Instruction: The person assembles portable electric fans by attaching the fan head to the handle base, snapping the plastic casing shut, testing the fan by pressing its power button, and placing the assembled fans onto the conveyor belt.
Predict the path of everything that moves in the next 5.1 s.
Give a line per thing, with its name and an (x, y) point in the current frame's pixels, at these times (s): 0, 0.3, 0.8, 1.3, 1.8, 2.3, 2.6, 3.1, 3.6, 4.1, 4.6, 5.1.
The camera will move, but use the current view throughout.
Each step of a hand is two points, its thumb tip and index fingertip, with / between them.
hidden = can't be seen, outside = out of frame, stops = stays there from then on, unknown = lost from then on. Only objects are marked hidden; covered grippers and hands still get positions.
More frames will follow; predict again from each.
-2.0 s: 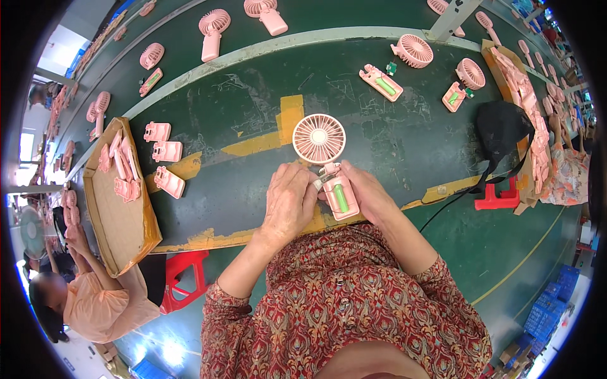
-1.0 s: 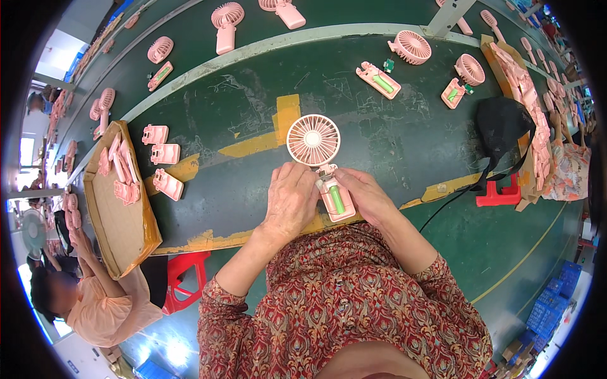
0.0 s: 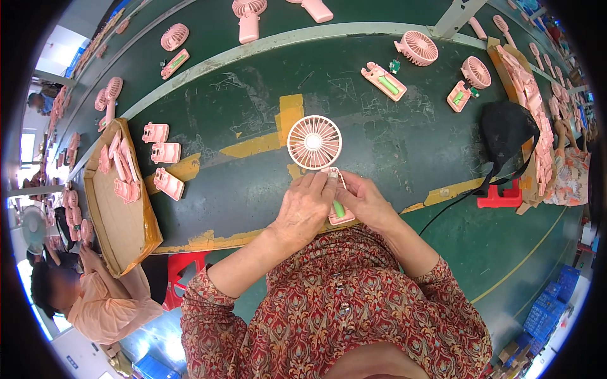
pink handheld fan: (322, 164) (323, 163) (326, 163) (331, 163) (338, 159) (331, 158) (330, 161) (327, 162) (322, 163) (319, 165) (321, 169) (322, 170)
pink handle cover: (169, 184) (169, 184) (169, 184) (169, 184) (169, 184) (194, 176) (279, 187) (296, 190) (323, 194) (322, 196) (321, 200) (323, 201)
left hand: (324, 197)/(332, 177) (322, 196)/(333, 176) (305, 193)/(307, 181) (325, 195)/(326, 189) (268, 192)/(265, 176) (200, 189)/(188, 170) (274, 199)/(257, 179) (301, 214)/(278, 193) (327, 220)/(303, 182) (327, 221)/(303, 189) (325, 226)/(305, 190) (331, 229)/(310, 190)
right hand: (332, 189)/(323, 180) (332, 188)/(324, 177) (333, 173)/(322, 178) (335, 173)/(325, 173) (341, 170)/(331, 170) (335, 168)/(325, 167) (334, 170)/(322, 171) (338, 173)/(325, 169) (336, 191)/(318, 168) (332, 202)/(314, 168) (330, 188)/(319, 172) (328, 191)/(319, 173)

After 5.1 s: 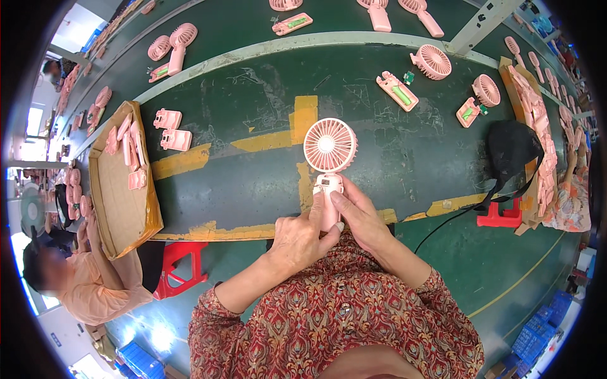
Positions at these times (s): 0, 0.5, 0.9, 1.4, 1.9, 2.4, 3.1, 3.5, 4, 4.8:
pink handheld fan: (329, 171) (331, 170) (333, 170) (342, 168) (354, 177) (339, 150) outside stops
pink handle cover: (328, 202) (330, 201) (330, 200) (332, 200) (339, 207) (332, 183) (290, 10) stops
round pink fan head: (159, 47) (159, 47) (159, 47) (159, 47) (159, 47) (159, 47) (159, 47) (159, 47) (228, 58) (283, 183)
pink fan handle with green battery: (160, 72) (160, 72) (160, 72) (160, 72) (160, 72) (160, 72) (160, 72) (213, 37) (292, 132) (359, 177)
left hand: (333, 230)/(315, 189) (335, 230)/(320, 191) (337, 228)/(320, 189) (337, 211)/(336, 210) (343, 220)/(332, 204) (337, 198)/(337, 196) (275, 14)/(263, 6) (208, 45)/(206, 50) (278, 117)/(277, 114) (294, 167)/(287, 133)
right hand: (333, 193)/(326, 174) (336, 189)/(328, 174) (336, 191)/(329, 174) (346, 189)/(334, 170) (346, 198)/(339, 176) (329, 172)/(325, 159) (324, 135)/(319, 131) (322, 136)/(317, 133) (354, 124)/(353, 114) (349, 184)/(361, 170)

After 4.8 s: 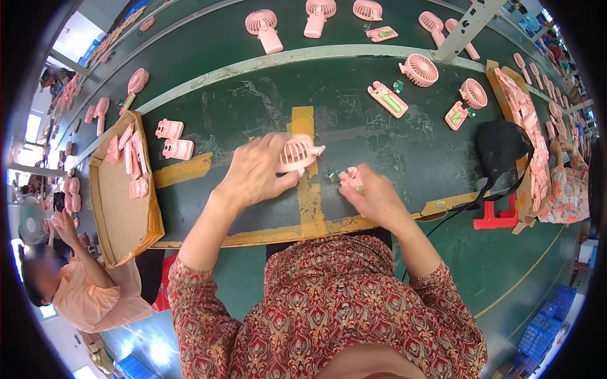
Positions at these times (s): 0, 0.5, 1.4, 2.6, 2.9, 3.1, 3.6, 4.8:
round pink fan head: (296, 153) (283, 181) (371, 157) (336, 144) (335, 144) (335, 143) (333, 142) (320, 147)
pink fan handle with green battery: (355, 181) (369, 205) (343, 215) (338, 207) (338, 207) (337, 208) (336, 209) (339, 205)
left hand: (293, 173)/(286, 141) (276, 178)/(271, 145) (308, 165)/(297, 137) (317, 196)/(314, 191) (317, 195)/(315, 192) (317, 193)/(316, 190) (317, 196)/(320, 189) (324, 201)/(316, 189)
right hand: (346, 189)/(356, 175) (356, 181)/(350, 195) (333, 215)/(329, 203) (344, 175)/(324, 185) (341, 179)/(326, 184) (341, 179)/(325, 186) (340, 183)/(325, 188) (332, 182)/(324, 189)

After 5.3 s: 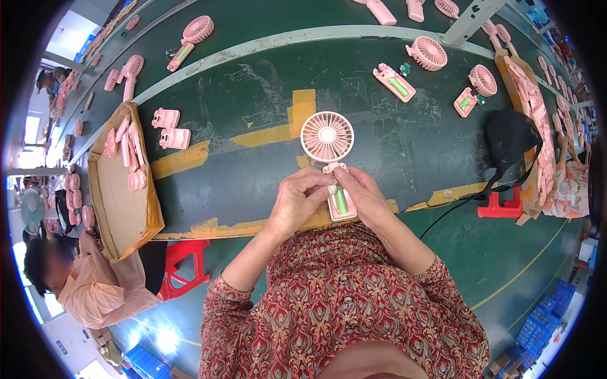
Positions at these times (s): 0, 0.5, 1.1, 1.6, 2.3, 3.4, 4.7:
pink handle cover: (175, 138) (175, 138) (170, 138) (246, 150) (291, 173) (326, 185) (332, 189)
round pink fan head: (327, 136) (329, 131) (334, 133) (334, 127) (334, 127) (327, 131) (352, 128)
pink fan handle with green battery: (340, 195) (337, 190) (342, 189) (336, 185) (333, 186) (328, 189) (334, 192)
left hand: (332, 189)/(332, 184) (330, 188)/(329, 180) (204, 138)/(188, 129) (217, 158)/(217, 146) (288, 194)/(270, 180) (330, 209)/(309, 178) (337, 201)/(332, 200)
right hand: (339, 167)/(327, 172) (338, 164)/(327, 166) (341, 179)/(333, 168) (335, 175)/(326, 165) (333, 175)/(325, 163) (331, 197)/(318, 164) (344, 176)/(330, 158)

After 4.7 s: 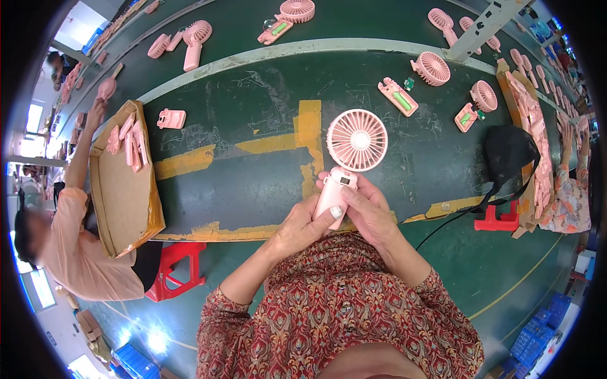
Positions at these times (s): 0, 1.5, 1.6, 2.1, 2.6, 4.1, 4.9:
pink handle cover: (335, 198) (289, 104) (269, 59) (280, 24) stops
round pink fan head: (358, 140) (315, 57) (284, 24) (293, 1) stops
pink fan handle with green battery: (336, 201) (290, 106) (270, 60) (280, 24) stops
round pink fan head: (297, 9) (297, 9) (297, 9) (297, 9) outside (275, 163) (329, 165)
pink fan handle with green battery: (276, 31) (276, 31) (276, 31) (326, 12) (360, 43) (363, 194) (348, 215)
left hand: (339, 210)/(333, 208) (284, 115)/(288, 120) (268, 70)/(260, 64) (324, 34)/(309, 28) (336, 65)/(342, 64) (281, 159)/(275, 127) (328, 166)/(310, 138)
right hand: (347, 187)/(333, 168) (322, 139)/(316, 132) (320, 135)/(316, 132) (317, 141)/(313, 135) (369, 112)/(365, 103) (355, 172)/(347, 179) (335, 197)/(325, 198)

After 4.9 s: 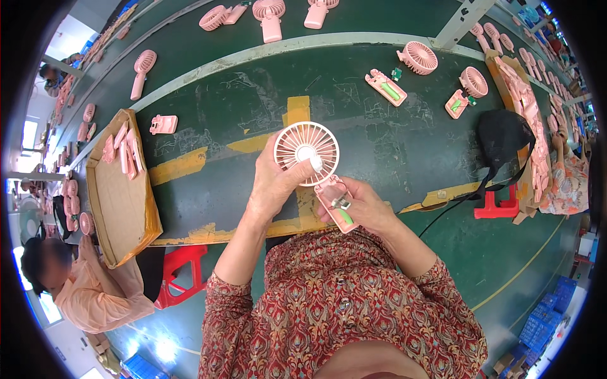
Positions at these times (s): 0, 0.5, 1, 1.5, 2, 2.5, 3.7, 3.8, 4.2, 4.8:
round pink fan head: (306, 153) (319, 139) (318, 136) (320, 136) (318, 137) (317, 138) (317, 135) (321, 136) stops
pink fan handle with green battery: (338, 207) (342, 197) (338, 194) stops
left hand: (318, 161)/(299, 134) (335, 191)/(332, 171) (317, 185)/(319, 172) (316, 181)/(312, 180) (316, 181)/(315, 180) (317, 193)/(329, 174) (306, 185)/(309, 172) (309, 191)/(313, 180) (324, 196)/(325, 186) (214, 123)/(211, 112)
right hand: (328, 192)/(318, 194) (332, 177)/(324, 175) (337, 169)/(322, 173) (342, 162)/(323, 172) (340, 168)/(325, 173) (335, 178)/(322, 176) (331, 167)/(323, 171) (333, 167)/(327, 170) (335, 169)/(326, 172) (339, 168)/(331, 170)

